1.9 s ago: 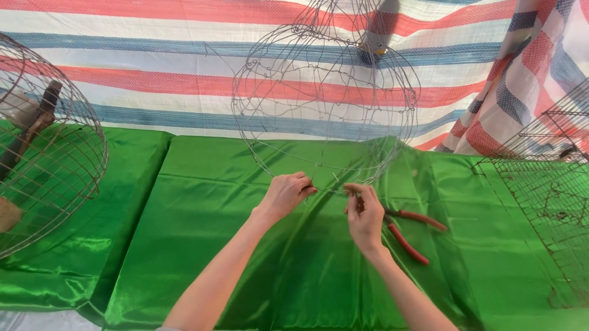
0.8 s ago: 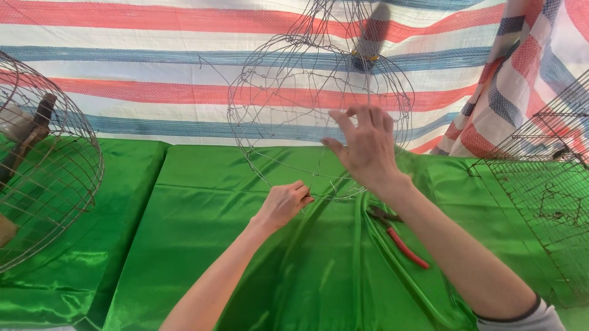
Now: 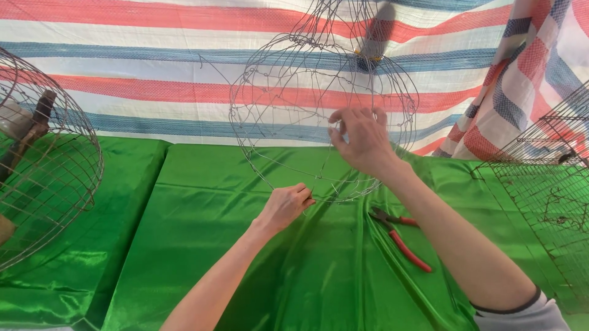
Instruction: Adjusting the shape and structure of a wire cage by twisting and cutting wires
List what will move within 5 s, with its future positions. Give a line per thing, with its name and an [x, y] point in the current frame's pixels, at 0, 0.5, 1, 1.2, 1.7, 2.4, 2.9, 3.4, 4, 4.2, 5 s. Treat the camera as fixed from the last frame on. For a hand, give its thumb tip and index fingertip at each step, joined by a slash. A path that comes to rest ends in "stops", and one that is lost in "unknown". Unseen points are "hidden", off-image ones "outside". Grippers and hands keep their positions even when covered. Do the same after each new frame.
right hand: [332, 132]/[332, 121] [328, 129]/[324, 121] [331, 125]/[322, 121] [331, 121]/[322, 119] [329, 172]/[326, 162] [323, 165]/[318, 173] [322, 165]/[320, 174] [324, 159]/[324, 167] [330, 158]/[326, 160] [340, 152]/[331, 154] [348, 117]/[330, 138]

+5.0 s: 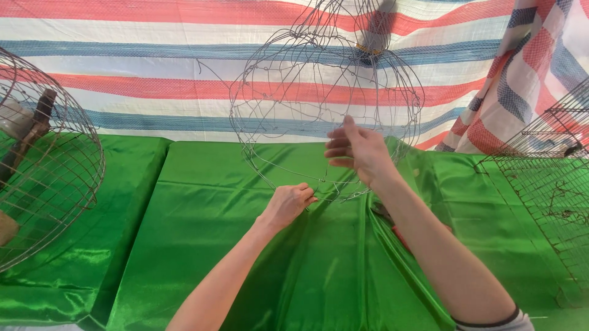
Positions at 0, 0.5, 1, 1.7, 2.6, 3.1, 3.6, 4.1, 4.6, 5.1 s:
right hand: [350, 114]/[331, 136] [350, 119]/[333, 140] [349, 117]/[330, 133] [308, 205]/[311, 201] [324, 194]/[315, 191] [321, 194]/[317, 193] [309, 204]/[310, 197] [310, 204]/[306, 199] [314, 197]/[310, 192] [317, 192]/[310, 194]

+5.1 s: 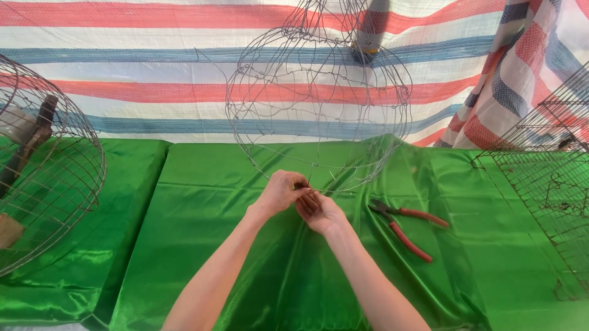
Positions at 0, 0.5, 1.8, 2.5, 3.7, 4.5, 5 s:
left hand: [309, 192]/[309, 190] [308, 191]/[306, 190] [304, 192]/[303, 191] [306, 194]/[305, 193] [308, 194]/[305, 192] [304, 189]/[299, 183] [305, 191]/[300, 186]
right hand: [315, 189]/[308, 191] [315, 176]/[305, 186] [305, 178]/[303, 188] [305, 181]/[306, 179] [363, 215]/[354, 205] [302, 184]/[299, 187] [303, 186]/[300, 198]

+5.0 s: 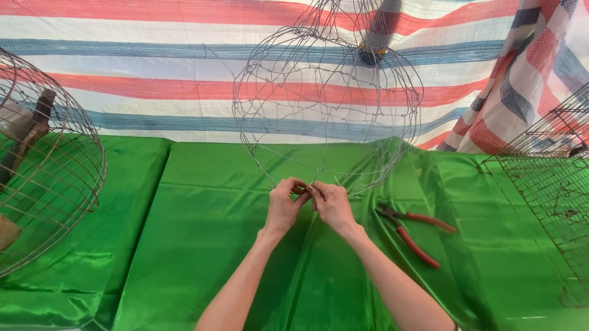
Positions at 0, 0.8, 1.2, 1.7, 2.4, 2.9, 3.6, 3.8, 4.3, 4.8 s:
red-handled wire cutters: [410, 226] [410, 226] [410, 226] [410, 226] [410, 225] [412, 225] [393, 239] [344, 229] [339, 214] [339, 211]
left hand: [312, 194]/[307, 189] [310, 194]/[310, 185] [306, 194]/[307, 178] [304, 193]/[308, 176] [308, 193]/[313, 187] [308, 195]/[318, 182] [306, 188]/[314, 177] [308, 186]/[315, 179] [312, 183]/[320, 180] [317, 180]/[321, 177]
right hand: [310, 188]/[307, 201] [384, 192]/[387, 189] [365, 186]/[360, 182] [365, 187]/[359, 184] [402, 228]/[415, 210] [409, 250]/[414, 218] [399, 254]/[383, 230] [352, 247]/[345, 215] [333, 232]/[340, 206] [330, 224]/[336, 201]

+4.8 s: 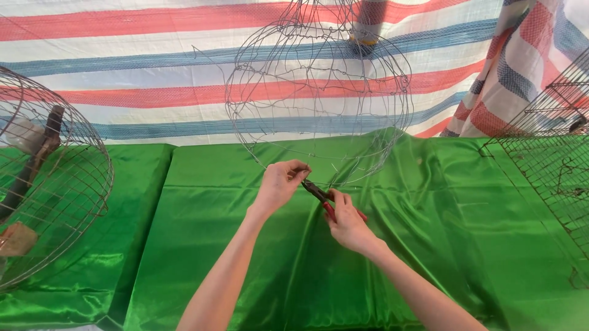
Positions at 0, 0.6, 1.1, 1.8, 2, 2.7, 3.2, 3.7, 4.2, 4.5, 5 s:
right hand: [324, 215]/[330, 193] [320, 215]/[329, 192] [320, 213]/[329, 193] [321, 207]/[331, 196] [324, 206]/[332, 197] stops

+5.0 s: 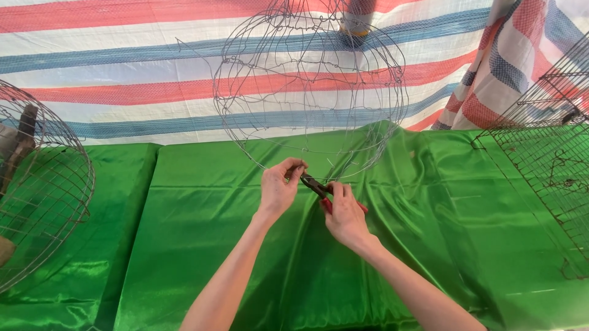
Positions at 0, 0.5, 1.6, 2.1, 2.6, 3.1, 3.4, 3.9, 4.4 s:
red-handled wire cutters: [329, 196] [328, 197] [294, 225] [290, 215] [285, 208] [289, 207] [290, 206] [293, 205] [292, 215]
left hand: [301, 168]/[308, 167] [301, 167]/[307, 167] [296, 171]/[305, 164] [299, 165]/[306, 165] [311, 162]/[317, 163] stops
right hand: [320, 202]/[328, 189] [322, 203]/[330, 191] [290, 217]/[283, 217] [282, 210]/[282, 207] [281, 198]/[273, 201] [282, 193]/[275, 196] [285, 190]/[278, 195] [286, 195]/[282, 203] [290, 206]/[281, 208]

